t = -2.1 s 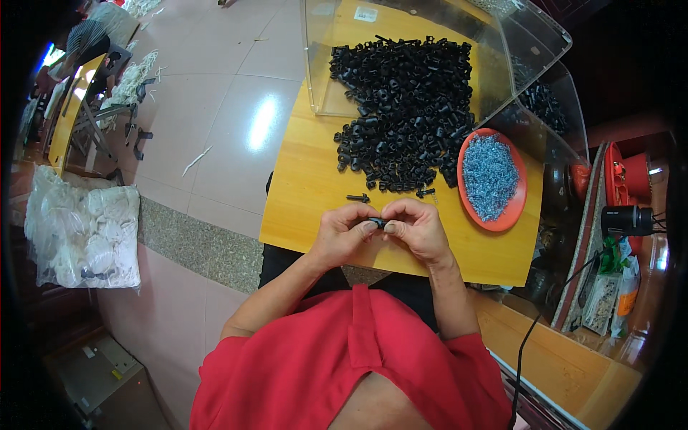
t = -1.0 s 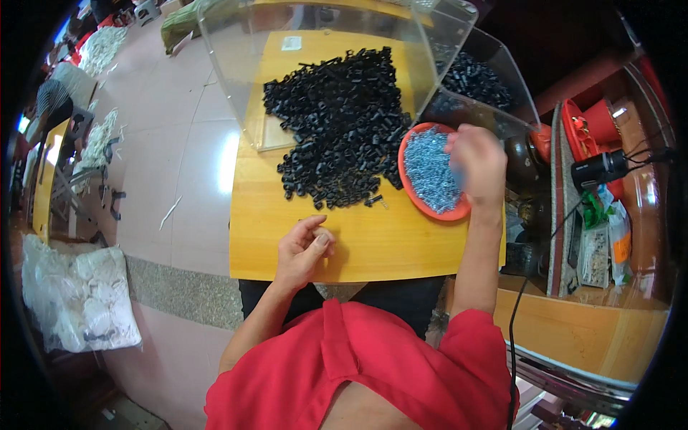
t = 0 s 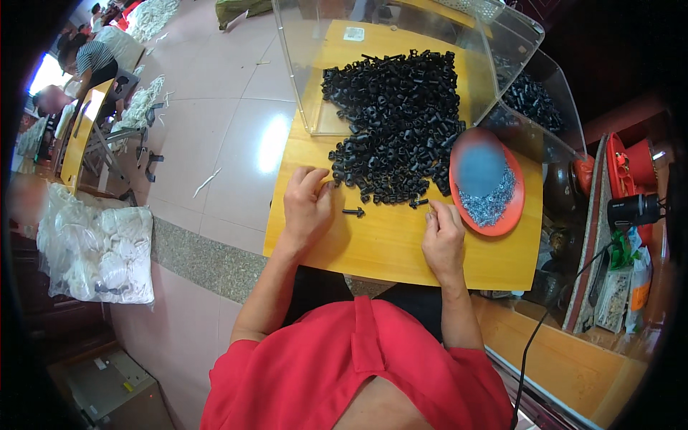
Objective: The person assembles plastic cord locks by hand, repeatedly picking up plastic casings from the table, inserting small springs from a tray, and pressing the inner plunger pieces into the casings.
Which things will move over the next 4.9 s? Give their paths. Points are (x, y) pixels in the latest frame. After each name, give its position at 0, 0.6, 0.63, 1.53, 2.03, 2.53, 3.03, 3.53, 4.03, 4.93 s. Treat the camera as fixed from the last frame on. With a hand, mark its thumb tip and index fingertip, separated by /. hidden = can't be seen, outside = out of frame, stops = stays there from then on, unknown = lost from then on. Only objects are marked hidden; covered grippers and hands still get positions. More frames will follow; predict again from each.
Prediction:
black cord lock casing: hidden (348, 179) (349, 179) (359, 224) (361, 230) (360, 229) (326, 226) (326, 222) (376, 231) (380, 235)
left hand: (326, 185)/(326, 173) (342, 185)/(344, 175) (342, 186)/(345, 176) (351, 222)/(352, 215) (355, 231)/(356, 220) (354, 229)/(354, 221) (318, 226)/(329, 215) (317, 224)/(328, 214) (369, 229)/(375, 223) (377, 234)/(381, 229)
right hand: (432, 217)/(434, 204) (432, 219)/(431, 210) (432, 219)/(431, 211) (378, 236)/(381, 230) (374, 237)/(377, 234) (367, 236)/(373, 232) (359, 203)/(357, 201) (347, 198)/(347, 192) (398, 239)/(398, 232) (392, 237)/(393, 234)

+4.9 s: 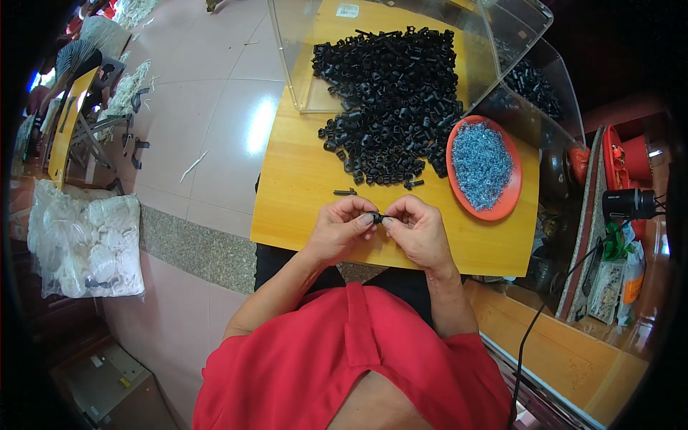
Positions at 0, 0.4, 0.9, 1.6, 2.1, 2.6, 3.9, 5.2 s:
black cord lock casing: (374, 217) (376, 220) (376, 223) (392, 212) hidden hidden hidden hidden
black cord lock plunger: (384, 217) (382, 220) (382, 223) (399, 213) hidden hidden hidden hidden
black cord lock casing: hidden hidden hidden hidden hidden hidden (343, 146) (353, 208)
left hand: (370, 217)/(375, 211) (373, 221)/(376, 213) (375, 224)/(377, 219) (373, 221)/(377, 204) (368, 221)/(373, 202) (369, 222)/(373, 204) (337, 149)/(342, 142) (353, 215)/(354, 202)
right hand: (386, 220)/(387, 217) (385, 223)/(388, 222) (385, 226)/(388, 223) (405, 215)/(406, 206) (510, 155)/(510, 146) (497, 177)/(502, 159) (491, 188)/(492, 177) (424, 212)/(431, 194)

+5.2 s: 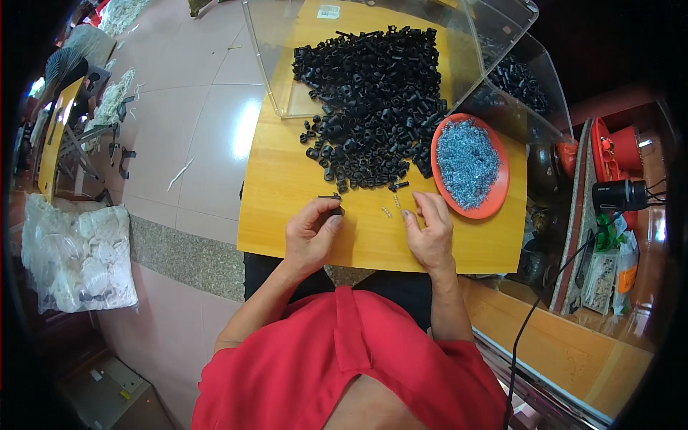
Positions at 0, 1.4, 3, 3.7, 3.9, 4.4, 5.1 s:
black cord lock casing: (338, 213) (348, 221) (312, 215) (318, 218) (320, 218) stops
small metal spring: (396, 200) (356, 226) hidden hidden hidden hidden hidden
left hand: (338, 219)/(338, 207) (343, 225)/(345, 212) (301, 219)/(311, 209) (307, 221)/(316, 210) (311, 220)/(319, 211) (313, 218)/(321, 210) (316, 218)/(324, 206)
right hand: (410, 213)/(417, 194) (363, 227)/(363, 223) (415, 188)/(419, 177) (389, 186)/(388, 172) (357, 181)/(355, 175) (355, 191)/(349, 188) (370, 201)/(363, 189)

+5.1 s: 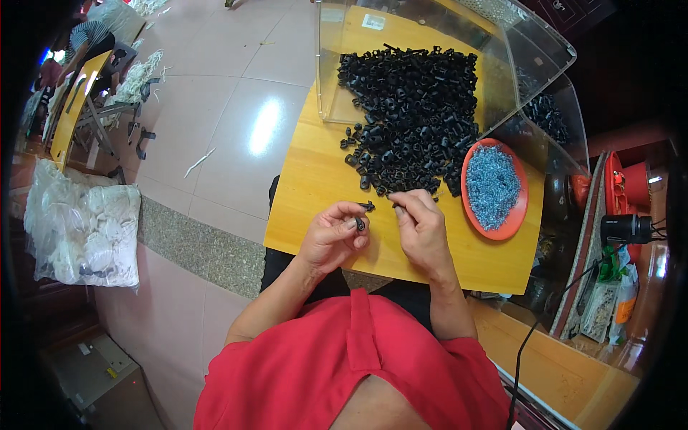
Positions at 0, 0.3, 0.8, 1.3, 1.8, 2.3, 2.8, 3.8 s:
black cord lock casing: (360, 224) (375, 222) (381, 229) (382, 229) (381, 228) (383, 228) (383, 231) (383, 236)
black cord lock plunger: (393, 203) (403, 222) (392, 230) (391, 230) (394, 229) (393, 228) (391, 231) (390, 236)
left hand: (351, 224)/(359, 212) (366, 223)/(373, 213) (374, 228)/(381, 223) (377, 230)/(383, 224) (375, 228)/(381, 223) (379, 229)/(384, 224) (381, 233)/(384, 226) (380, 236)/(383, 232)
right hand: (402, 212)/(397, 200) (402, 227)/(402, 220) (395, 232)/(395, 224) (393, 232)/(395, 228) (397, 232)/(398, 227) (396, 230)/(398, 226) (394, 232)/(396, 231) (390, 240)/(390, 236)

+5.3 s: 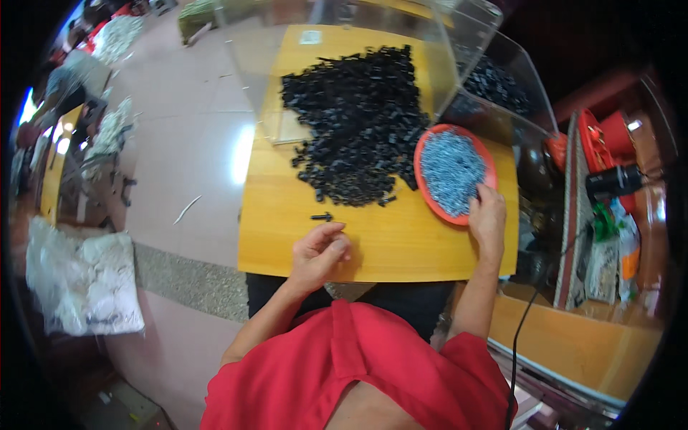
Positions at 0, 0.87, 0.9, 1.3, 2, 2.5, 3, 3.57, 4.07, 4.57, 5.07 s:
black cord lock casing: hidden (298, 183) (300, 184) (308, 211) (340, 240) (334, 231) (333, 230) (338, 239) (328, 229) stops
small metal spring: hidden hidden hidden hidden (467, 182) (428, 197) (339, 233) hidden hidden hidden hidden
left hand: (343, 244)/(344, 226) (302, 186)/(302, 177) (300, 188)/(300, 179) (308, 216)/(306, 204) (338, 243)/(339, 233) (330, 234)/(330, 224) (327, 230)/(330, 220) (333, 240)/(337, 231) (324, 231)/(328, 222) unknown
right hand: (476, 199)/(479, 186) (481, 199)/(482, 188) (480, 197)/(482, 187) (477, 198)/(481, 188) (465, 182)/(465, 176) (430, 201)/(431, 187) (344, 236)/(343, 231) (344, 244)/(347, 239) (358, 210)/(357, 203) (346, 203)/(343, 199) (357, 225)/(357, 224)

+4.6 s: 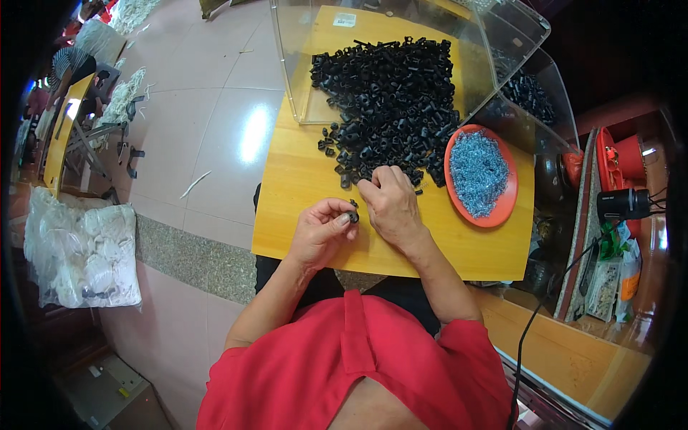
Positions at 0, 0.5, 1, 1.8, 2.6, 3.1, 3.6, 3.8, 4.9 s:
black cord lock casing: (353, 217) (354, 216) (359, 219) (362, 225) (363, 230) (407, 200) hidden hidden hidden
black cord lock plunger: hidden (376, 219) (374, 222) (369, 226) (368, 230) (411, 203) hidden hidden hidden
right hand: (370, 193)/(368, 189) (381, 217)/(381, 215) (379, 221)/(378, 214) (371, 227)/(373, 224) (368, 231)/(368, 225) (417, 205)/(416, 201) (511, 176)/(509, 173) (500, 205)/(500, 198) (484, 207)/(486, 201)

